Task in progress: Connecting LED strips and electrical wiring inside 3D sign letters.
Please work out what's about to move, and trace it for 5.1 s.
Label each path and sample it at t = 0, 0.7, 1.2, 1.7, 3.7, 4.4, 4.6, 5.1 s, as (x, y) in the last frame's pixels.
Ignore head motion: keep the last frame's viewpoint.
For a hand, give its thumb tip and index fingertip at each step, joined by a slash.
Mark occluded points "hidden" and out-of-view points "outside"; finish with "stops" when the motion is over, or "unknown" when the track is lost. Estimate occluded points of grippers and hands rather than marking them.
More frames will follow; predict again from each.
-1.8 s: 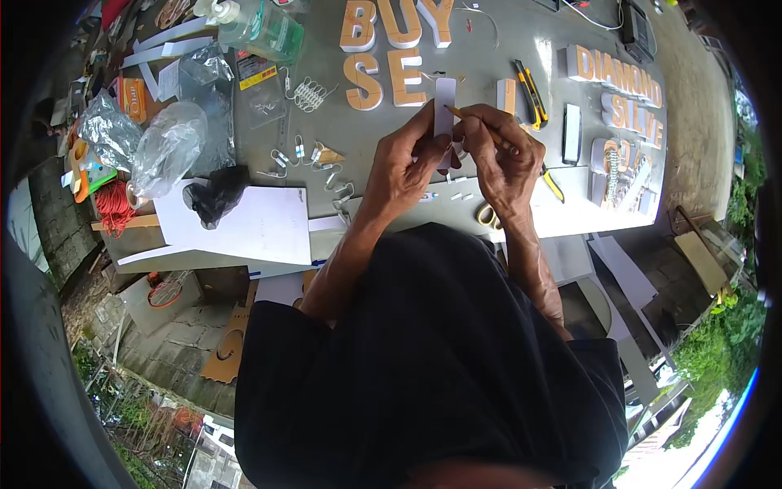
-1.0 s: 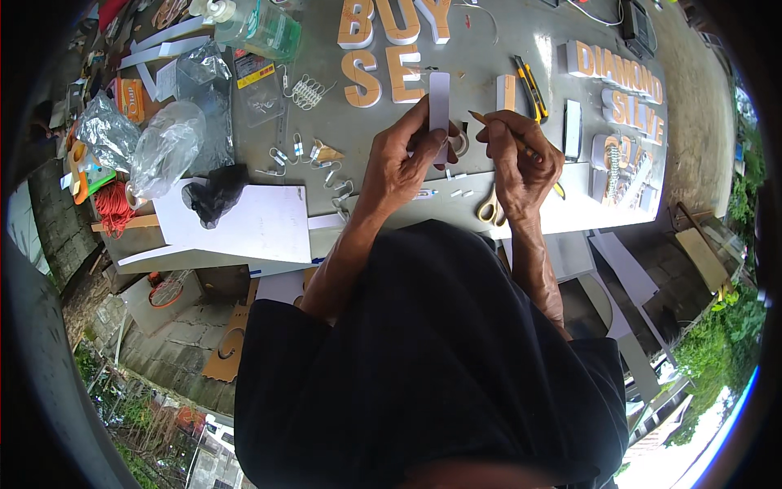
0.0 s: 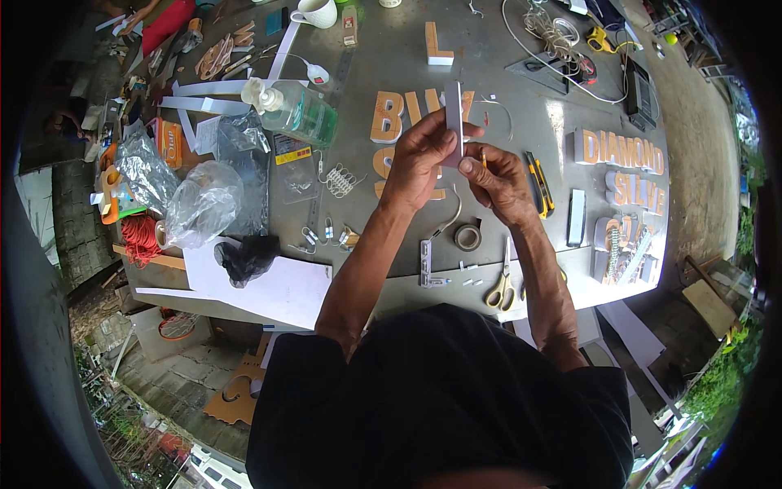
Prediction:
white L-shaped backing with LEDs: (455, 122) (436, 47) hidden hidden hidden (436, 45) stops
white L-shaped backing with LEDs and wire lead: (426, 267) (426, 267) (426, 267) (426, 267) (410, 273) (431, 234) (426, 226) (386, 78)
brown-faced 3D letter L: (515, 196) (515, 196) (515, 196) (515, 196) (486, 242) (444, 250) (440, 239) (404, 88)
orange pencil: (484, 161) hidden hidden hidden (483, 266) stops
left hand: (454, 133)/(463, 108) (432, 125)/(428, 114) (416, 268)/(409, 250) (438, 279)/(419, 272) (402, 284)/(416, 252) (441, 243)/(423, 226) (439, 236)/(425, 222) (402, 89)/(390, 85)
right hand: (461, 162)/(453, 155) (438, 55)/(447, 50) (442, 56)/(452, 42) (446, 55)/(456, 37) (492, 267)/(495, 254) (457, 274)/(452, 262) (459, 270)/(450, 257) (486, 123)/(491, 102)

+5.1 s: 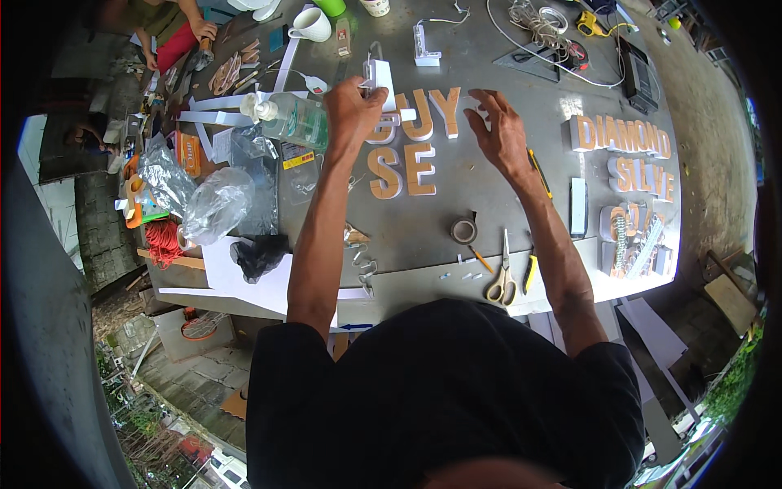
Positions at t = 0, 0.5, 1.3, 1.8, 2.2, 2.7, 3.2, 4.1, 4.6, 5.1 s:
white L-shaped backing with LEDs: (422, 45) (422, 48) (426, 51) (414, 50) (404, 50) (404, 50) (420, 66) hidden hidden (425, 68)
brown-faced 3D letter L: (424, 59) (422, 61) (424, 62) (411, 60) (400, 58) (400, 58) (421, 76) hidden hidden (425, 75)
white L-shaped backing with LEDs and wire lead: (373, 83) (361, 65) (357, 65) (397, 42) (449, 60) (449, 57) (444, 56) hidden hidden (450, 67)
brown-faced 3D letter L: (385, 90) (371, 65) (368, 65) (406, 44) (452, 67) (450, 65) (446, 67) hidden hidden (451, 76)
left hand: (386, 92)/(377, 89) (370, 63)/(361, 62) (368, 62)/(360, 63) (408, 39)/(396, 38) (444, 46)/(435, 43) (447, 41)/(427, 42) (418, 54)/(401, 57) (377, 243)/(377, 246) (392, 280)/(394, 279) (396, 243)/(397, 234)
right hand: (468, 116)/(472, 95) (435, 65)/(434, 56) (442, 66)/(439, 53) (427, 71)/(421, 60) (494, 75)/(493, 63) (456, 66)/(455, 53) (456, 68)/(454, 61) (520, 186)/(518, 180) (470, 276)/(471, 269) (423, 195)/(449, 165)

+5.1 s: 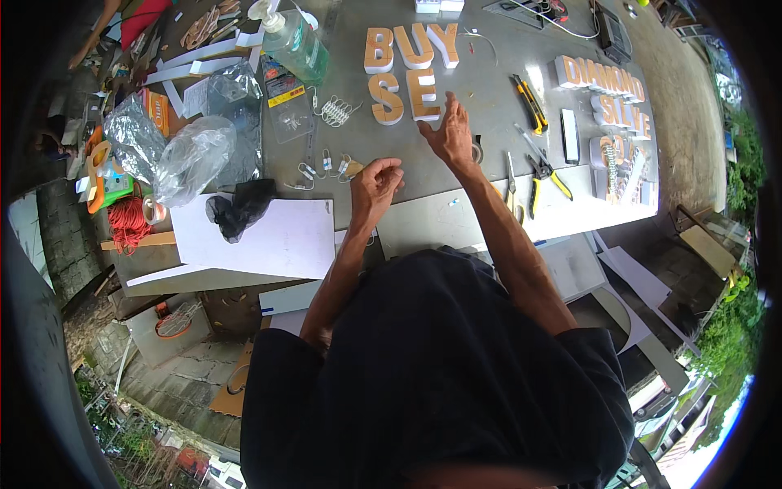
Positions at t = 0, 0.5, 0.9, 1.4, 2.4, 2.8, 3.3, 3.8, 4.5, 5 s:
brown-faced 3D letter E: (423, 94) (454, 91) (472, 96) (467, 100) stops
flat white E-shaped backing: hidden (421, 98) (422, 97) (420, 97) (420, 104) (429, 153) (438, 193) (443, 199) (444, 211) (444, 216)
left hand: (400, 171)/(398, 163) (414, 160)/(407, 150) (432, 127)/(420, 106) (425, 122)/(422, 111) (420, 118)/(409, 118) (420, 164)/(407, 154) (430, 208)/(415, 183) (433, 208)/(418, 169) (434, 218)/(435, 188) (436, 220)/(437, 190)
right hand: (421, 124)/(447, 93) (436, 120)/(458, 92) (458, 126)/(479, 99) (463, 132)/(472, 101) (502, 186)/(504, 168) (506, 182)/(508, 166) (455, 204)/(452, 182) (455, 193)/(455, 170) (458, 223)/(459, 207) (459, 210)/(450, 194)

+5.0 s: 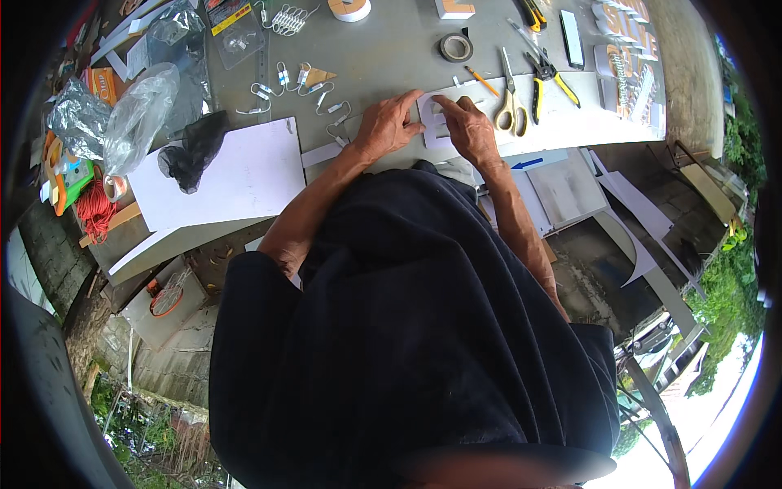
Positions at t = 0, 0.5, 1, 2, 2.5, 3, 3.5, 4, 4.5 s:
short white LED module string: (335, 112) (335, 112) (335, 112) (333, 112) (336, 90) (378, 100) (406, 103) (410, 103) (414, 100)
left hand: (423, 129)/(422, 94) (423, 121)/(422, 92) (423, 122)/(421, 92) (341, 149)/(347, 137) (328, 97)/(334, 86) (373, 114)/(371, 99) (397, 113)/(398, 108) (408, 116)/(406, 101) (406, 108)/(403, 98)
right hand: (450, 116)/(438, 97) (452, 136)/(436, 121) (475, 116)/(472, 103) (436, 123)/(431, 114) (406, 93)/(397, 88) (387, 98)/(383, 84) (417, 105)/(411, 100) (419, 107)/(416, 108) (423, 92)/(417, 95)

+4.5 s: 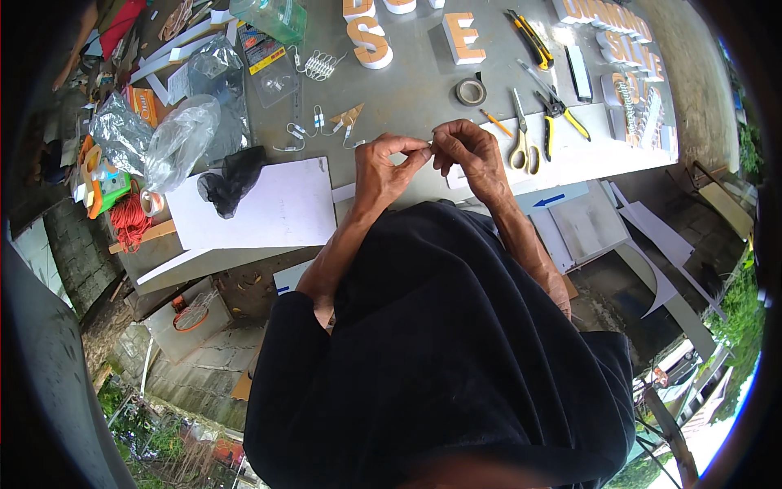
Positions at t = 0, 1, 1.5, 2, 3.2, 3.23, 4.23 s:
short white LED module string: (431, 144) (432, 141) (432, 138) (431, 139) (429, 146) (429, 144) (447, 132)
left hand: (425, 151)/(422, 142) (428, 142)/(427, 144) (431, 144)/(430, 142) (429, 143)/(429, 139) (429, 132)/(435, 134) (429, 132)/(434, 133) (441, 133)/(444, 130)
right hand: (439, 137)/(434, 139) (439, 136)/(435, 134) (437, 136)/(436, 131) (436, 137)/(433, 131) (440, 135)/(439, 130) (440, 136)/(439, 131) (456, 134)/(456, 126)

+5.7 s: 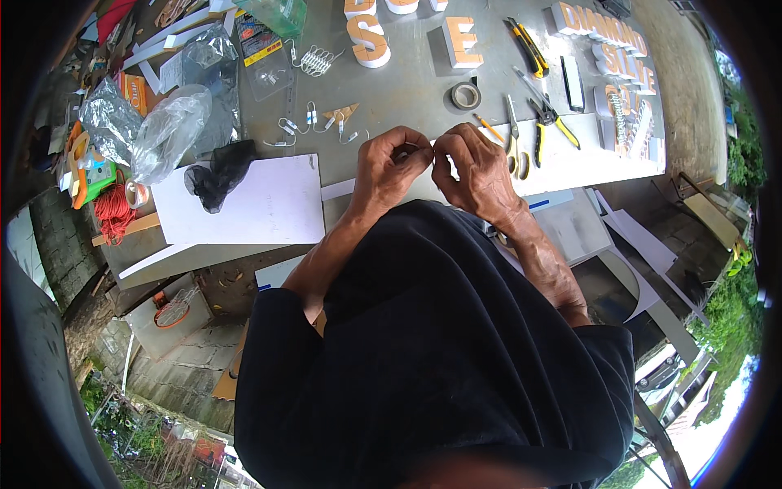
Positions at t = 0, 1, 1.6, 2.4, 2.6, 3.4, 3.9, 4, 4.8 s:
short white LED module string: (431, 145) (423, 156) (425, 158) (429, 173) (405, 129) (395, 141) (407, 137) (398, 138) (408, 131)
left hand: (429, 151)/(428, 149) (427, 166)/(426, 168) (422, 164)/(425, 164) (431, 176)/(430, 177) (403, 133)/(414, 132) (394, 119)/(404, 129) (396, 120)/(402, 130) (396, 126)/(400, 132) (405, 131)/(408, 131)
right hand: (444, 156)/(445, 147) (435, 158)/(428, 152) (439, 160)/(429, 153) (509, 101)/(509, 95) (496, 96)/(497, 82) (419, 140)/(426, 133) (429, 135)/(429, 128) (447, 104)/(446, 98) (487, 5)/(489, 8)

